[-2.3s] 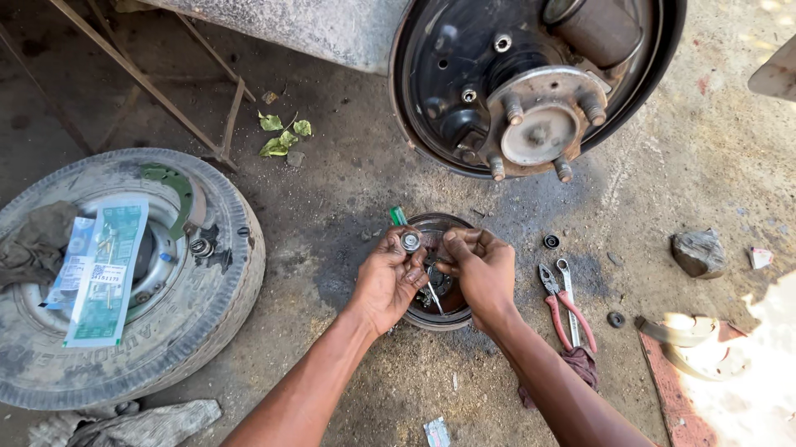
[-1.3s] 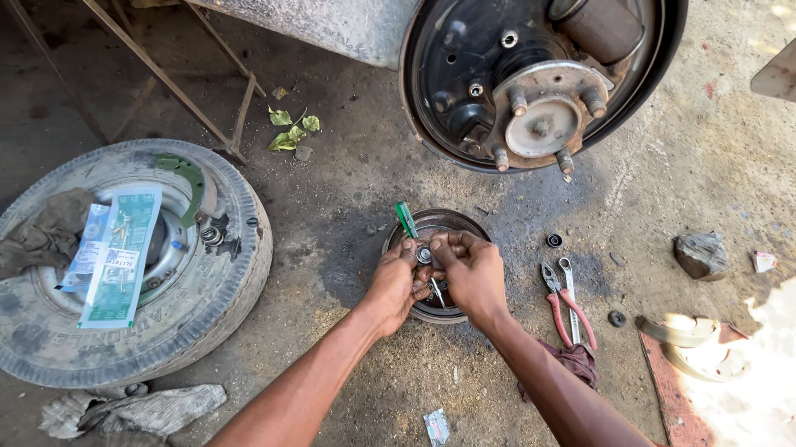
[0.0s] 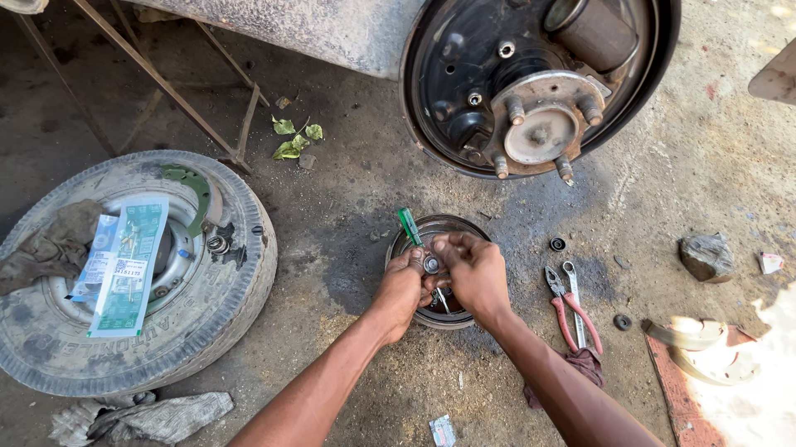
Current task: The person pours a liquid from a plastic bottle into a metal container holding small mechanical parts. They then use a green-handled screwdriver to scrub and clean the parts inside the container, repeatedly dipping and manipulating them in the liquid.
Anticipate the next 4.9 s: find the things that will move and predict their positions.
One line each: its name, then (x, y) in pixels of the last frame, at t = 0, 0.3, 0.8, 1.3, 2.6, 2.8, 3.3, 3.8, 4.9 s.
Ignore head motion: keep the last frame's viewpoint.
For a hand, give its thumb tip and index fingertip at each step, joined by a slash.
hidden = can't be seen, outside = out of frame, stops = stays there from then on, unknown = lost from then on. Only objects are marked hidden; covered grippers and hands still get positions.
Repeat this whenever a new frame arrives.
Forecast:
left hand: (418, 255)/(437, 260) (425, 248)/(443, 258) (427, 260)/(439, 268) (423, 256)/(432, 263) (441, 246)/(438, 265) (437, 250)/(440, 263) (438, 246)/(448, 257) (431, 249)/(434, 266) (421, 244)/(434, 250)
right hand: (439, 245)/(437, 243) (438, 246)/(434, 238) (461, 258)/(437, 250) (451, 253)/(431, 243) (461, 252)/(443, 251) (461, 246)/(445, 248) (460, 250)/(449, 248) (463, 259)/(433, 265) (449, 245)/(437, 236)

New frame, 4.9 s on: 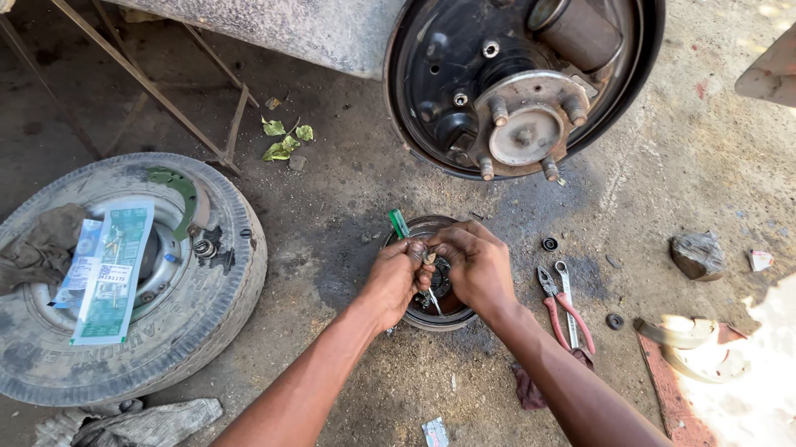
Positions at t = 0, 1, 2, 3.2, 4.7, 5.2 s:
right hand: (448, 246)/(436, 237) (456, 252)/(424, 253) (458, 245)/(433, 232) (464, 249)/(443, 234) (455, 246)/(429, 238) (452, 241)/(432, 230)

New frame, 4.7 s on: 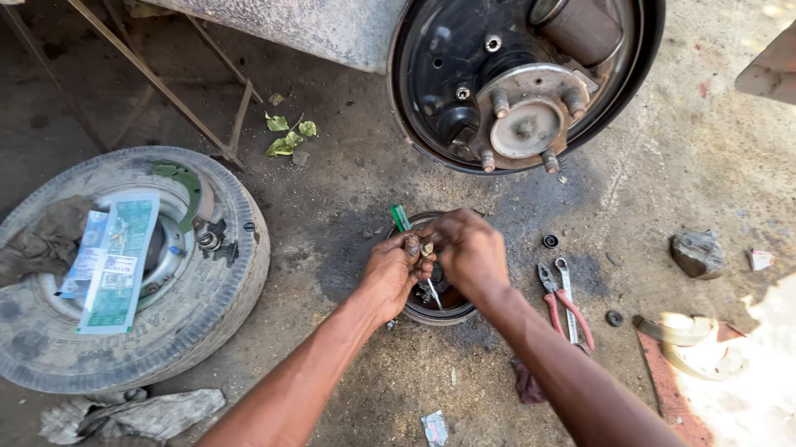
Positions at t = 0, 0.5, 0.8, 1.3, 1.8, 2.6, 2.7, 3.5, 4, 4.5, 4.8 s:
left hand: (416, 242)/(430, 238) (416, 244)/(427, 238) (418, 252)/(427, 239) (415, 248)/(426, 238) (413, 257)/(426, 239) (411, 254)/(418, 235) (409, 253)/(417, 232) (410, 257)/(417, 238) (409, 244)/(418, 231) (411, 251)/(415, 236) (406, 258)/(410, 237)
right hand: (453, 237)/(428, 230) (450, 233)/(431, 222) (445, 240)/(424, 240) (445, 249)/(421, 238) (450, 233)/(439, 226) (450, 234)/(429, 226) (437, 250)/(415, 241) (443, 244)/(415, 243) (463, 230)/(454, 222) (446, 234)/(422, 231) (439, 242)/(411, 240)

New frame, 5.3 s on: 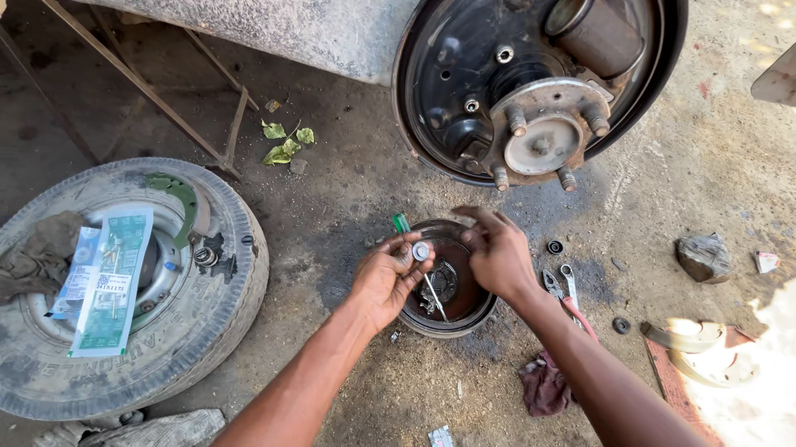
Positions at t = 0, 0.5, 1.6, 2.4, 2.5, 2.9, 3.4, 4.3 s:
small piece of brown sandpaper: (478, 233) (438, 249) (481, 232) (468, 240) (470, 243) (475, 246) (488, 241) hidden
left hand: (409, 259)/(419, 238) (411, 251)/(419, 244) (404, 246)/(425, 244) (423, 238)/(431, 255) (424, 238)/(431, 254) (441, 249)/(425, 246) (419, 218)/(418, 232) (428, 242)/(434, 235)
right hand: (470, 234)/(457, 214) (433, 259)/(435, 245) (463, 242)/(464, 232) (458, 241)/(458, 231) (463, 244)/(455, 238) (469, 255)/(459, 245) (469, 251)/(468, 232) (456, 244)/(439, 237)

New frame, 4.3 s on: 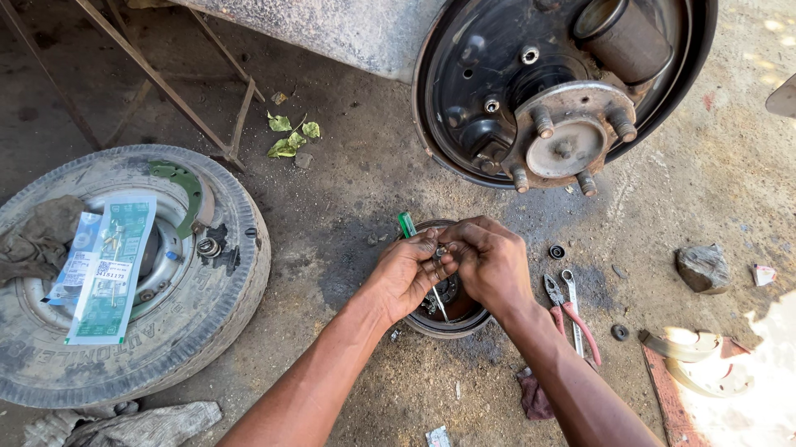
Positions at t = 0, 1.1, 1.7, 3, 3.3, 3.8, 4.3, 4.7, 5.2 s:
left hand: (433, 242)/(440, 235) (425, 240)/(433, 240) (427, 247)/(433, 241) (432, 248)/(439, 248) (437, 245)/(442, 247) (436, 253)/(443, 254) stops
right hand: (463, 245)/(447, 237) (455, 240)/(442, 236) (459, 244)/(444, 239) (466, 248)/(440, 247) (472, 249)/(457, 239) (466, 252)/(451, 241) (470, 262)/(443, 255) (467, 259)/(442, 248) (461, 248)/(444, 242)

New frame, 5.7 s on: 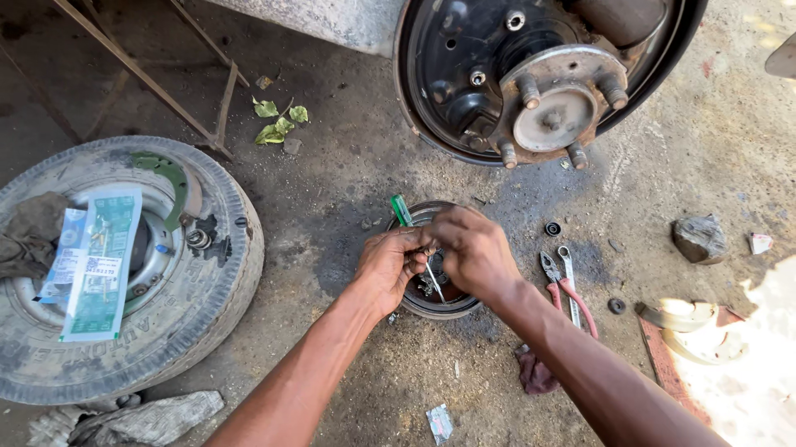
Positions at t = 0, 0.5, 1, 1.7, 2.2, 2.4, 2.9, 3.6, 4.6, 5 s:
small cylindrical metal piston: (427, 248) (427, 249) (425, 235) (416, 230) (418, 232) (422, 242) (427, 252) (427, 255) (416, 247) (419, 245)
left hand: (422, 237)/(429, 237) (421, 237)/(429, 236) (411, 228)/(426, 237) (397, 233)/(415, 226) (407, 231)/(418, 228) (410, 230)/(429, 231) (423, 231)/(432, 243) (417, 242)/(436, 244) (407, 236)/(419, 236) (405, 235)/(422, 232)
right hand: (457, 244)/(428, 236) (455, 237)/(438, 230) (442, 229)/(443, 235) (430, 231)/(433, 240) (430, 226)/(430, 234) (433, 234)/(432, 228) (458, 244)/(429, 235) (460, 239)/(431, 236) (430, 242)/(431, 233) (435, 236)/(435, 238)

